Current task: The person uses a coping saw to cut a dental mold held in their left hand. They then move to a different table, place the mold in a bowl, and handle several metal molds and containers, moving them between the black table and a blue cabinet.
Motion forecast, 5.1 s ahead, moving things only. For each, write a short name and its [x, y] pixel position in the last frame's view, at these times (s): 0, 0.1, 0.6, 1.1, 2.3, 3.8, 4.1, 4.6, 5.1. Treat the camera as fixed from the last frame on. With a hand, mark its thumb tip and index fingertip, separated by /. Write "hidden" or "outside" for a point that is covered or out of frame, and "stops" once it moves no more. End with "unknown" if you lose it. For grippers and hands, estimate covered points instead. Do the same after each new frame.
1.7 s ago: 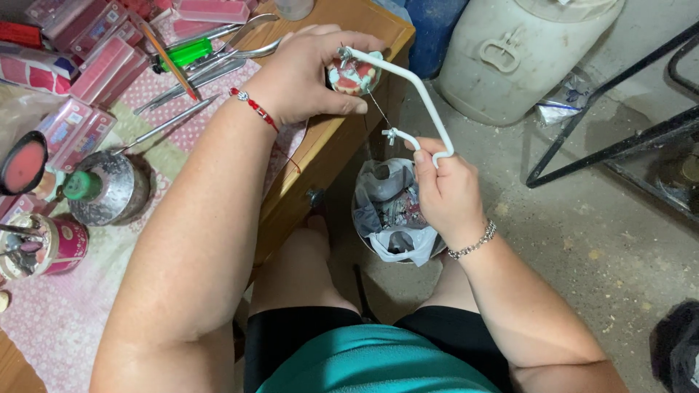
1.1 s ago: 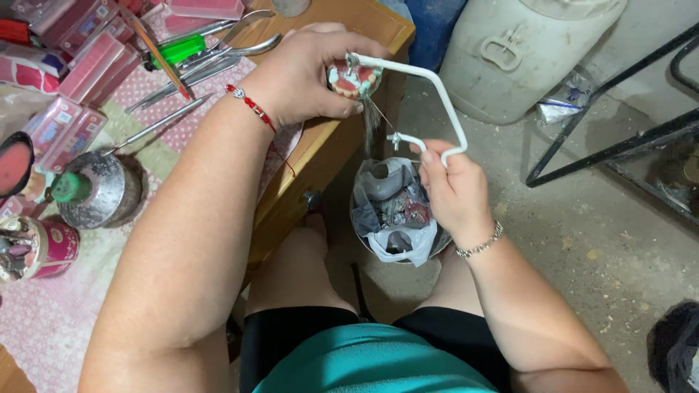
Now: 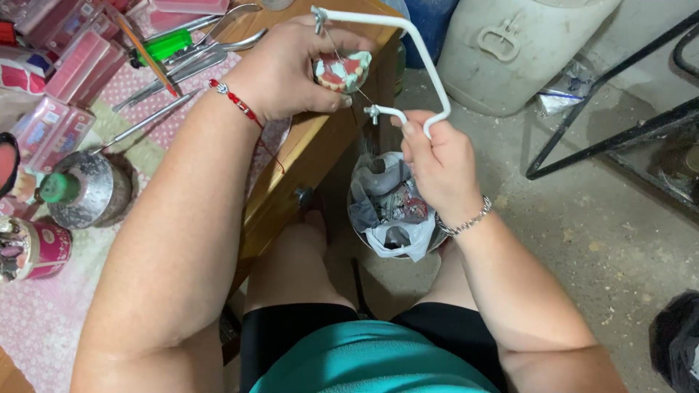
white coping saw: [415, 68] [427, 85] [426, 94] [419, 77] [425, 79] [426, 74] [418, 80] [431, 50] [397, 24]
left hand: [338, 99]/[372, 48] [343, 104]/[360, 57] [340, 101]/[373, 49] [342, 101]/[373, 51] stops
right hand: [410, 124]/[395, 123] [423, 139]/[409, 136] [421, 142]/[407, 141] [413, 131]/[401, 129] [421, 132]/[409, 129] [416, 135]/[400, 132] [412, 139]/[398, 132] [418, 119]/[399, 114] [353, 87]/[352, 75]

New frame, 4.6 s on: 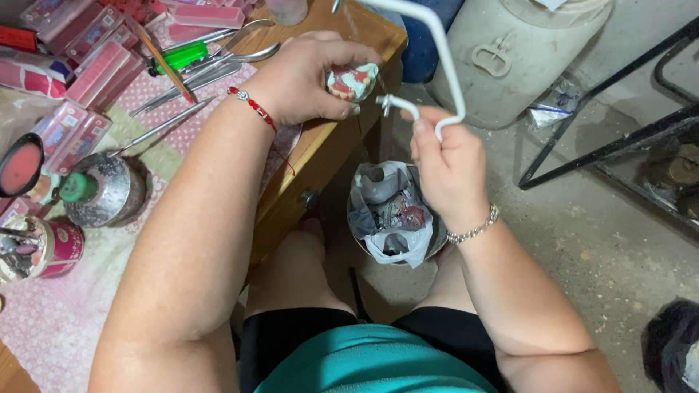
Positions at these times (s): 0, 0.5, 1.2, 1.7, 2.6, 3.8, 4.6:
white coping saw: [435, 60] [403, 36] [594, 94] [658, 119] [484, 99] [416, 84] [411, 96]
pink denture on pale green plaster mold: [351, 82] [347, 84] [383, 100] [380, 63] [346, 77] stops
left hand: [346, 109]/[380, 63] [349, 105]/[379, 64] [381, 96]/[386, 77] [374, 86]/[381, 31] [348, 115]/[357, 56] [356, 115]/[361, 56] [356, 113]/[362, 58]
right hand: [422, 123]/[404, 119] [361, 94]/[360, 82] [499, 134]/[502, 112] [547, 157]/[544, 132] [462, 152]/[453, 146] [404, 133]/[392, 130] [402, 144]/[387, 142]

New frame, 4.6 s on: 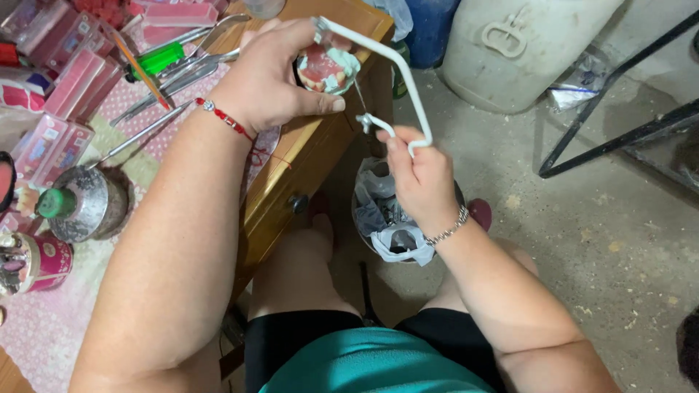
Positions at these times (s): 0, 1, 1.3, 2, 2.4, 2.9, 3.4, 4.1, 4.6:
white coping saw: [402, 87] [406, 111] [400, 96] [392, 80] [389, 80] [393, 96] [403, 118] [397, 100] [401, 115]
right hand: [394, 141]/[379, 138] [398, 159]/[387, 156] [395, 151]/[383, 149] [387, 131]/[374, 126] [383, 134]/[373, 129] [387, 154]/[376, 148] [397, 166]/[387, 161] [390, 157]/[379, 152] [394, 166]/[384, 162]

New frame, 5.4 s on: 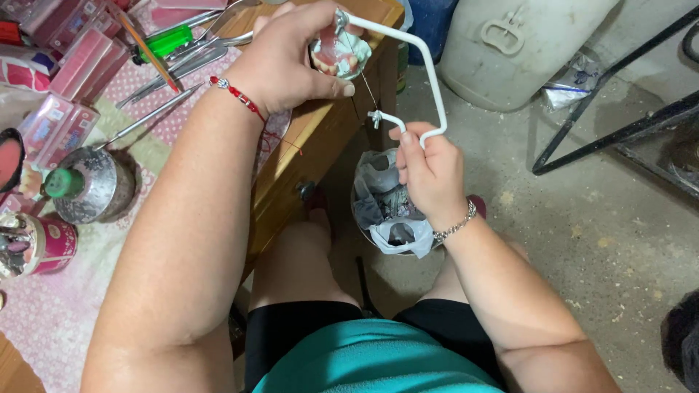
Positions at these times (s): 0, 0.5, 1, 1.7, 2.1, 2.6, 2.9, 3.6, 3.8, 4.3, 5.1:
white coping saw: [419, 74] [470, 35] outside [479, 16] [568, 89] [619, 84] [544, 70] [613, 77] [617, 77] [537, 137] [366, 202]
pink denture on pale green plaster mold: [340, 55] [337, 58] [343, 56] [346, 59] hidden hidden hidden hidden hidden [345, 221] [478, 344]
left hand: [351, 96]/[356, 40] [347, 99]/[352, 43] [353, 98]/[352, 27] [347, 99]/[364, 29] [405, 94]/[424, 65] [411, 126]/[425, 111] [420, 130]/[434, 120] [426, 137]/[443, 139] [428, 141]/[452, 141] [349, 240]/[331, 191] [476, 364]/[487, 315]
right hand: [408, 134]/[393, 135] [421, 85]/[413, 82] [361, 66]/[362, 57] [417, 76]/[410, 60] [493, 136]/[494, 118] [534, 122]/[500, 108] [480, 123]/[454, 136] [543, 98]/[508, 114] [545, 96]/[509, 118] [515, 175]/[501, 184] [404, 218]/[389, 179]

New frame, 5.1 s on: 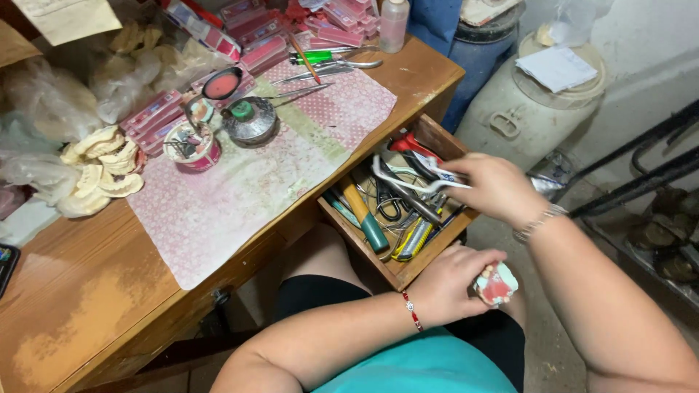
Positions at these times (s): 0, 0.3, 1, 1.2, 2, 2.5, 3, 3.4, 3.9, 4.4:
white coping saw: [421, 180] [395, 185] hidden hidden hidden hidden hidden hidden hidden hidden
pink denture on pale green plaster mold: [496, 285] [486, 282] [392, 191] [380, 209] [465, 191] [617, 100] outside outside outside outside
left hand: [493, 303]/[505, 260] [483, 303]/[498, 253] [399, 212]/[397, 165] [391, 231]/[380, 183] [468, 215]/[474, 165] [610, 117]/[601, 56] outside outside outside outside
right hand: [448, 192]/[439, 168] [418, 197]/[406, 161] [568, 187]/[562, 177] [558, 204]/[553, 191] [525, 208]/[517, 201] [635, 101]/[650, 97] outside outside outside outside

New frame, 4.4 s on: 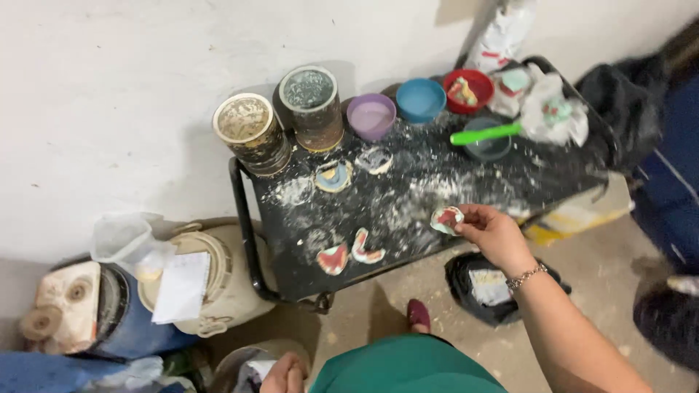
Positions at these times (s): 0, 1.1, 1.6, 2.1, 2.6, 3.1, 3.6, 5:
pink denture on pale green plaster mold: [447, 221] [414, 100] [414, 100] hidden hidden hidden hidden hidden
U-shaped lower denture mold: [365, 249] [365, 249] [366, 225] [419, 105] stops
left hand: [298, 364]/[306, 377] [371, 301]/[367, 295] [347, 304]/[348, 302] [338, 314]/[338, 311] [338, 315]/[338, 314] [339, 314]/[338, 312] [339, 308]/[340, 308] [334, 310]/[335, 311]
right hand: [457, 227]/[459, 212] [396, 201]/[392, 204] [383, 235]/[378, 229] [434, 105]/[427, 98] [434, 92]/[422, 86] [424, 91]/[426, 91] [389, 113]/[397, 108] [396, 116]/[398, 115]

